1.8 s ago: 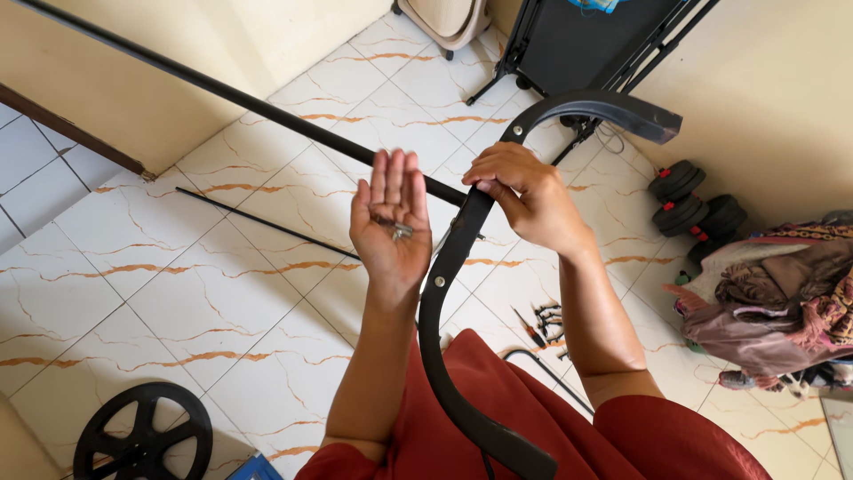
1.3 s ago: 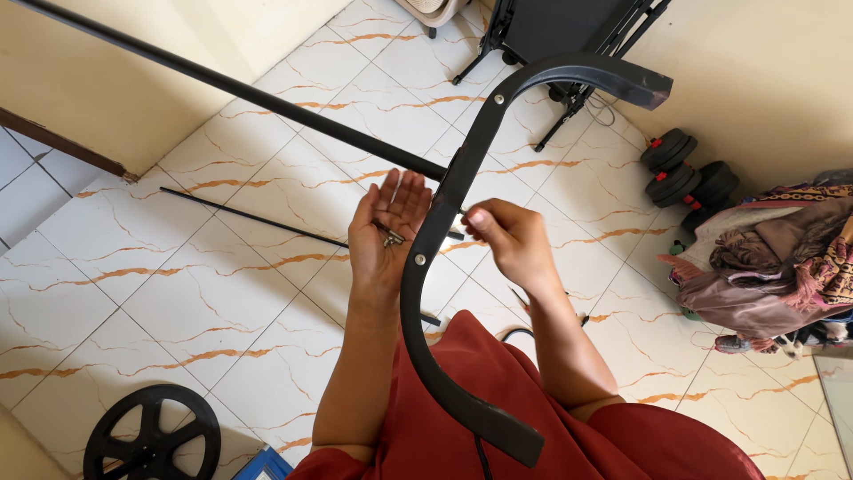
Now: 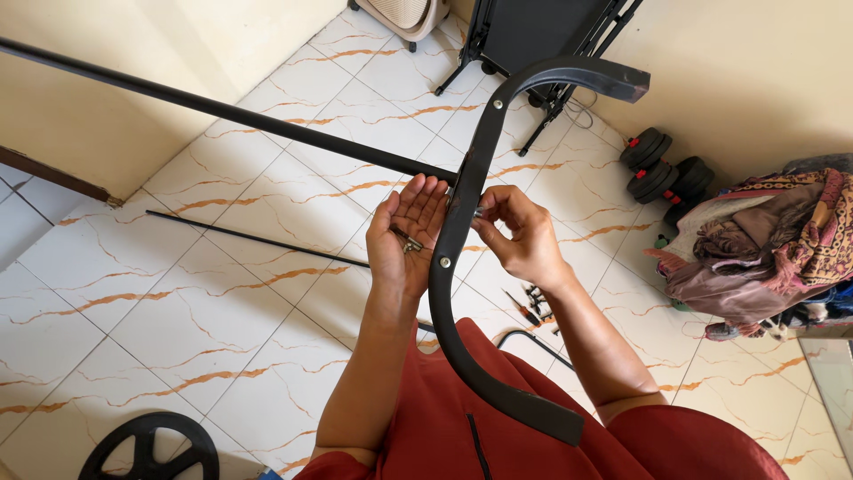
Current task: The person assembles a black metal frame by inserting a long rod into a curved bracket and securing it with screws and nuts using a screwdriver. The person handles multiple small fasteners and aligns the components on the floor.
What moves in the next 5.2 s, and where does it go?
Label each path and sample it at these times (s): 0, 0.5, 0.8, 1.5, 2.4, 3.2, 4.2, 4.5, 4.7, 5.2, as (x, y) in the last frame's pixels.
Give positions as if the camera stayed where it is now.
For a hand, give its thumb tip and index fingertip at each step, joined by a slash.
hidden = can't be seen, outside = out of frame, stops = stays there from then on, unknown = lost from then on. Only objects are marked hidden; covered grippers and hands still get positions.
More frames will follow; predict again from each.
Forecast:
long black rod with end plate: (220, 109) (220, 109) (220, 109) (220, 109) (220, 109) (220, 109) (197, 117) stops
small silver screws and nuts: (408, 243) (400, 234) (391, 232) (387, 232) (377, 222) (366, 224) (371, 223) hidden hidden hidden
silver wing nut: (478, 212) (470, 213) (460, 210) (454, 214) (449, 209) (447, 214) (451, 211) (436, 212) stops
left hand: (391, 195)/(422, 179) (388, 188)/(419, 175) (379, 186)/(410, 171) (374, 186)/(407, 175) (375, 176)/(406, 173) (370, 178)/(401, 177) (372, 168)/(393, 153) (365, 154)/(396, 158) (368, 152)/(390, 160) (367, 153)/(388, 160)
right hand: (476, 224)/(483, 206) (482, 213)/(474, 208) (474, 218)/(477, 198) (461, 219)/(460, 208) (454, 216)/(453, 208) (456, 220)/(452, 216) (449, 222)/(455, 210) (440, 223)/(445, 212) (448, 221)/(446, 212) (436, 222)/(439, 213)

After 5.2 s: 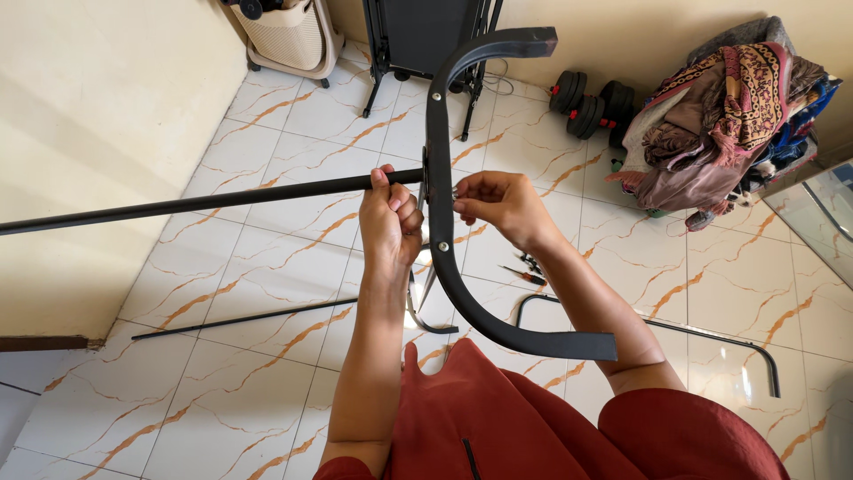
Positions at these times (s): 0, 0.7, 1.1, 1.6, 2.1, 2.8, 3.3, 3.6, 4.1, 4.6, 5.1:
left hand: (371, 171)/(391, 170) (388, 164)/(408, 184) (387, 167)/(406, 195) (383, 166)/(420, 199) (379, 171)/(416, 205) (377, 175)/(414, 208) (372, 172)/(408, 207) (375, 173)/(410, 208) (374, 176)/(409, 211) (371, 172)/(407, 208) (368, 174)/(402, 209)

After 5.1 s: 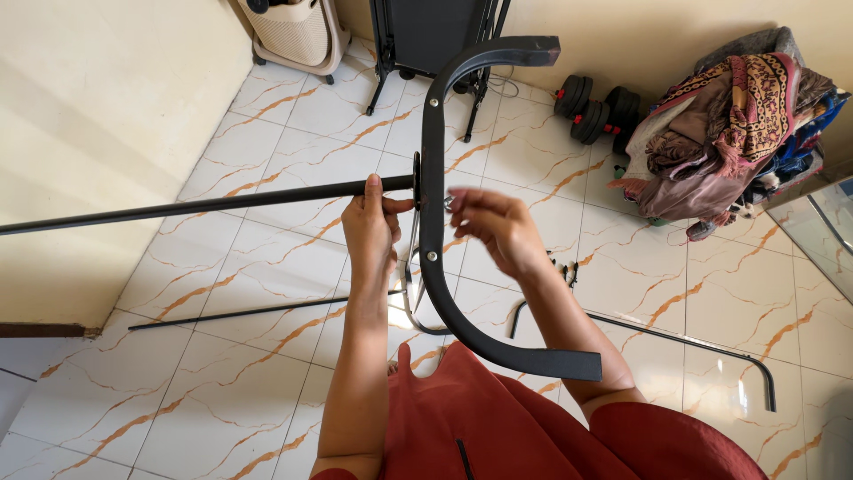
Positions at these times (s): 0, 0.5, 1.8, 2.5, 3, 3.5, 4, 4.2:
black metal frame with curved brackets: (432, 193) (432, 193) (432, 193) (432, 193) (432, 193) (428, 246) (436, 242) (446, 243)
long black rod with end plate: (211, 205) (210, 211) (185, 208) (188, 201) (192, 199) (176, 166) (170, 147) (167, 148)
left hand: (370, 175)/(403, 210) (368, 177)/(399, 212) (362, 178)/(382, 195) (376, 172)/(385, 197) (383, 171)/(388, 196) (394, 167)/(397, 194) (401, 166)/(400, 197) (406, 166)/(404, 197)
right hand: (471, 213)/(457, 191) (469, 222)/(454, 195) (390, 230)/(374, 222) (424, 195)/(407, 191) (444, 197)/(408, 200) (441, 210)/(436, 204) (449, 214)/(443, 213) (455, 203)/(452, 206)

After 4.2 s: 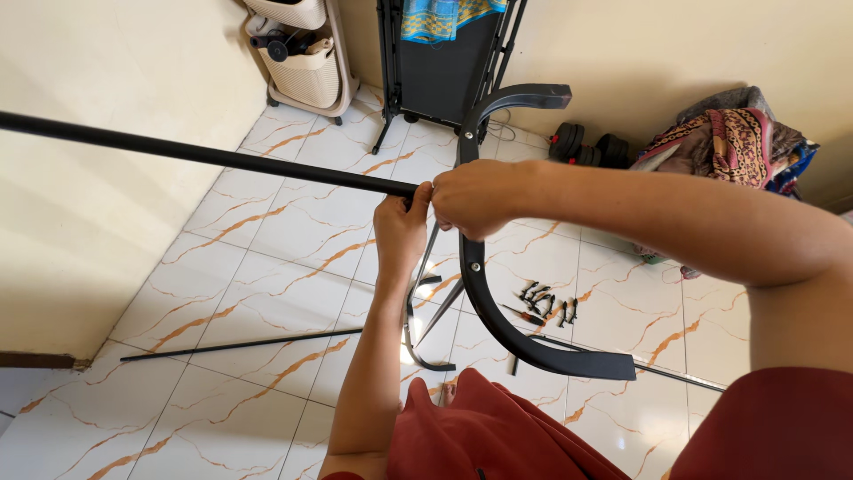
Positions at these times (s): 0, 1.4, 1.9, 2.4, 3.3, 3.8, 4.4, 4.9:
black metal frame with curved brackets: (471, 248) (506, 270) (377, 310) stops
long black rod with end plate: (213, 156) (237, 147) (253, 160) (318, 319) (572, 417) (656, 423) (618, 389) (588, 356)
left hand: (428, 183)/(424, 212) (411, 237)/(406, 246) (421, 270)/(410, 260) (188, 297)/(228, 249) (448, 365)/(457, 375) (560, 370)/(565, 378) (555, 368)/(556, 377) (546, 340)/(548, 347)
right hand: (472, 218)/(469, 221) (445, 194)/(463, 153) (273, 208)/(297, 201) (466, 380)/(478, 372) (787, 464)/(797, 466) (826, 452)/(806, 448) (721, 387)/(713, 392) (681, 364)/(675, 370)

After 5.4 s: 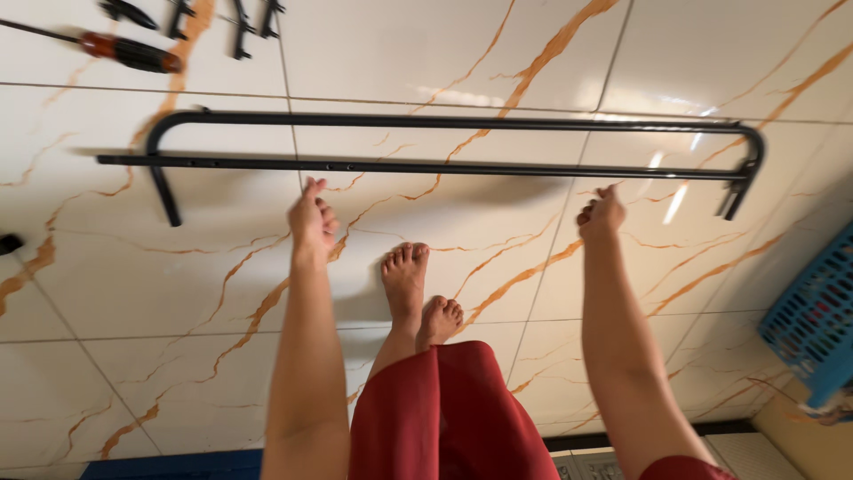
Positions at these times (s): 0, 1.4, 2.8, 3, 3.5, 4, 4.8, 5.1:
small silver screws and nuts: hidden (231, 370) (356, 80) stops
right hand: (613, 178)/(595, 186) (72, 461)/outside (328, 110)/(331, 97) (288, 148)/(254, 127) unknown

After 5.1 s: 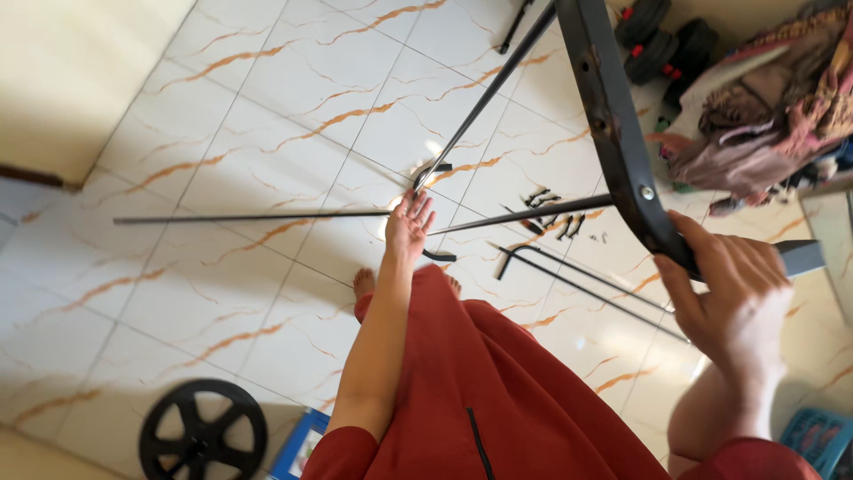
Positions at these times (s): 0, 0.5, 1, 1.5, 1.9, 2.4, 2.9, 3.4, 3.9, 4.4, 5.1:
black metal frame with curved brackets: (533, 213) (458, 222) (431, 222) (434, 218) (440, 215) (439, 204) (429, 233) (411, 263) (396, 297) (429, 295) (485, 242)
left hand: (404, 201)/(412, 190) (388, 187)/(393, 182) (367, 207)/(365, 206) (340, 216)/(328, 226) (327, 210)/(336, 216) (321, 207)/(325, 216) (283, 197)/(289, 215) (279, 164)/(281, 193) (295, 151)/(292, 181) (289, 143)/(292, 167) (283, 130)/(287, 148)
right hand: (663, 251)/(681, 220) (602, 245)/(616, 233) (439, 245)/(444, 229) (431, 233)/(438, 235) (437, 232)/(445, 232) (443, 227)/(452, 229) (442, 256)/(458, 260) (435, 280)/(442, 293) (429, 309)/(441, 318) (468, 295)/(483, 306) (469, 292)/(467, 279)

